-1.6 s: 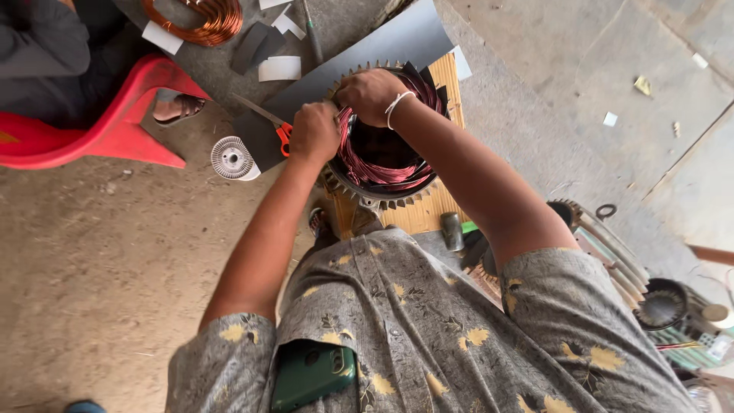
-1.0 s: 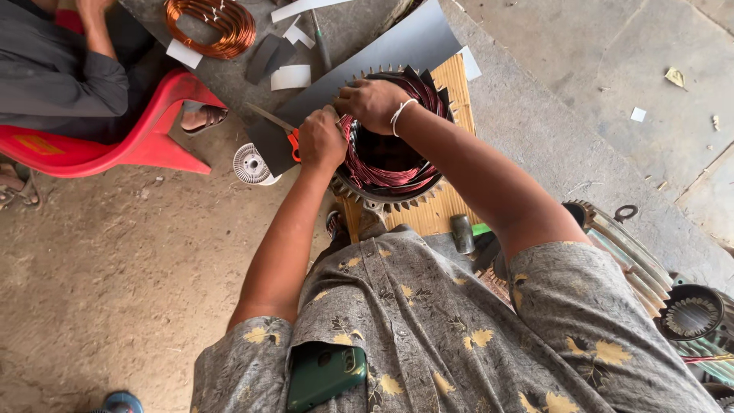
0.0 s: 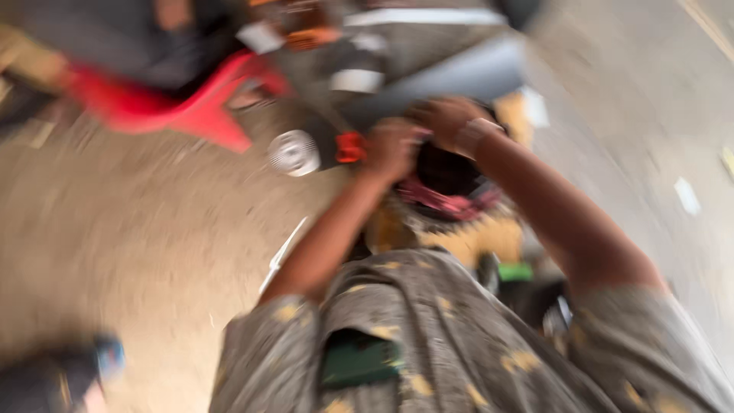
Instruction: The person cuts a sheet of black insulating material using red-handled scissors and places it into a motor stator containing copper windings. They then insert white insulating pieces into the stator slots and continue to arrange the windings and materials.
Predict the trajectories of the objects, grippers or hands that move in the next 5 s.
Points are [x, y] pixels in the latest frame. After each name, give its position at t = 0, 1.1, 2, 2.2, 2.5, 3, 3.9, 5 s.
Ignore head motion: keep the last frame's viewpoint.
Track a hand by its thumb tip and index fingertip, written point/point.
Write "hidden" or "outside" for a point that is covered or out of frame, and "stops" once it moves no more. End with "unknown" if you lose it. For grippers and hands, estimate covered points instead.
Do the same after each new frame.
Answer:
white insulating paper sheet: hidden hidden hidden hidden [502, 89] [491, 172] [337, 192] [379, 204]
left hand: [413, 132]/[417, 133] [414, 115]/[416, 115] [417, 114]/[411, 115] [415, 121]/[418, 119] [405, 129]/[404, 131] [383, 147]/[383, 143] [328, 189]/[329, 183] [387, 177]/[383, 176]
right hand: [422, 127]/[411, 115] [438, 103]/[438, 97] [422, 102]/[422, 103] [436, 120]/[421, 109] [511, 94]/[515, 102] [501, 176]/[505, 174] [390, 225]/[390, 213] [491, 187]/[489, 187]

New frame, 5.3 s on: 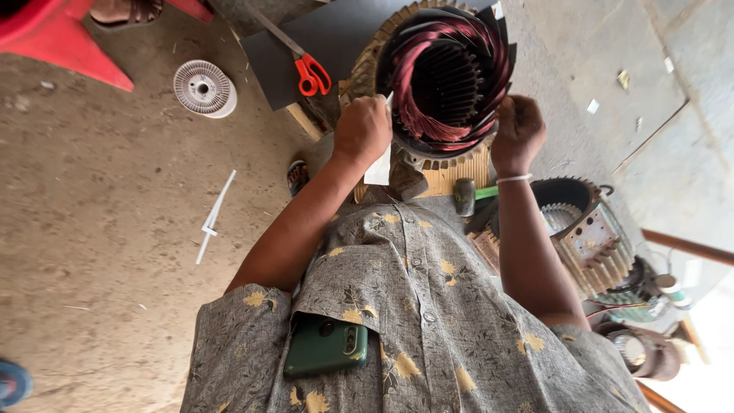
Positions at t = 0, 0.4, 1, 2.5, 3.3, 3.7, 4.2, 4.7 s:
white insulating paper sheet: [381, 147] [380, 146] [370, 149] [391, 70] [387, 66] [390, 70] [394, 76] [359, 88]
left hand: [387, 105]/[380, 110] [385, 93]/[378, 103] [370, 95]/[365, 91] [381, 82]/[378, 82] [381, 75]/[381, 71] [384, 78]/[379, 73] [377, 81]/[369, 74] [343, 68]/[337, 46]
right hand: [508, 100]/[506, 101] [470, 95]/[477, 87] [464, 101]/[473, 90] [408, 56]/[399, 50] [403, 57]/[395, 52] [390, 69]/[384, 61] [431, 56]/[421, 44] [520, 90]/[497, 100]

